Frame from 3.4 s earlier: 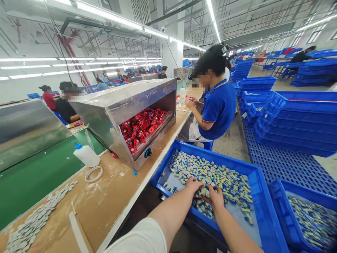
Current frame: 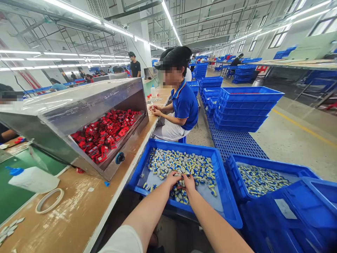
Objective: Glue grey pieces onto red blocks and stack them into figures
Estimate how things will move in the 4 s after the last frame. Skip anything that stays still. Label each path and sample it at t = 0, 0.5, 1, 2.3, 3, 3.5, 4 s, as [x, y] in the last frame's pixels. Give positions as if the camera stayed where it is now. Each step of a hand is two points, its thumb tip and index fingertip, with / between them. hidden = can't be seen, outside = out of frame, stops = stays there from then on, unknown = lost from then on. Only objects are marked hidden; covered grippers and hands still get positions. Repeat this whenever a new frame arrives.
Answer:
handful of grey, blue and yellow pieces: hidden [176, 184] hidden [150, 180] [51, 223] [69, 210] [74, 211]
handful of grey, blue and yellow pieces: [184, 184] [184, 184] [184, 184] [199, 188] [198, 186] [198, 188] [125, 202]
right hand: [183, 172]/[186, 173] [183, 172]/[185, 173] [183, 173]/[185, 174] [198, 177]/[199, 180] [201, 177]/[201, 179] [196, 177]/[196, 177] [118, 196]/[125, 188]

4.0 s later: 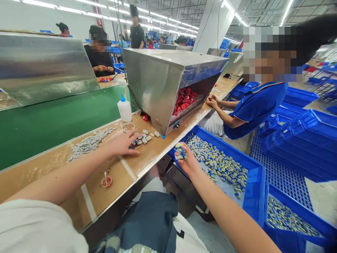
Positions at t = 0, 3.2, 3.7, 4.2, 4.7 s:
left hand: [139, 153]/[141, 134] [139, 144]/[139, 134] [139, 146]/[140, 136] [138, 144]/[138, 135] [137, 142]/[137, 134]
right hand: [180, 145]/[179, 144] [210, 168]/[212, 168] [197, 171]/[196, 168] [198, 171]/[197, 168] [191, 167]/[193, 166]

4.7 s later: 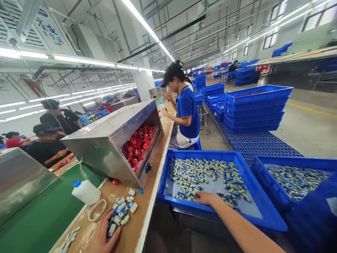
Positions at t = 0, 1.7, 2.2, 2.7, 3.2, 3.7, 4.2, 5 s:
handful of grey, blue and yellow pieces: [197, 196] [190, 193] [190, 193] [191, 194] [191, 195] [196, 191] [170, 194] [118, 209]
right hand: [194, 202]/[195, 198] [191, 196]/[192, 193] [189, 198]/[190, 195] [190, 202]/[192, 199] [190, 201]/[191, 198] [191, 192]/[195, 193] [161, 188]/[168, 192] [114, 224]/[111, 206]

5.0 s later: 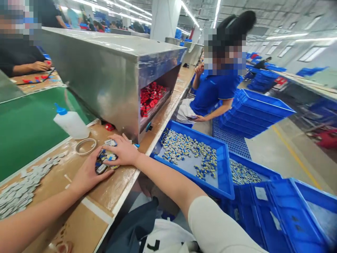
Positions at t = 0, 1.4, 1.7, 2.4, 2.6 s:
blue tray of small pieces: [192, 155] hidden hidden [184, 141] [183, 140]
left hand: [113, 167]/[103, 146] [103, 159]/[101, 142] stops

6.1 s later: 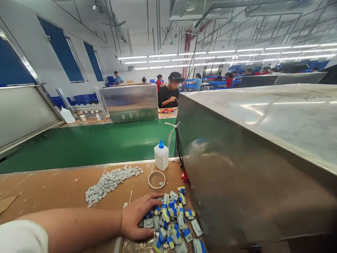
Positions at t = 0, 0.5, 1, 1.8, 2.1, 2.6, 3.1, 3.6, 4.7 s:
handful of red blocks: hidden hidden outside [116, 243] [111, 252] outside outside outside [72, 252]
thin pale stick: [130, 197] [130, 197] [130, 197] [130, 197] [130, 197] [65, 225] [154, 175] [146, 186] [146, 186]
left hand: [152, 239]/[163, 205] [152, 230]/[162, 202] [148, 231]/[160, 201] [37, 184]/[51, 179] [31, 172]/[46, 168] [40, 174]/[76, 163] [100, 208]/[111, 201] [112, 240]/[123, 226] [104, 213]/[112, 217]

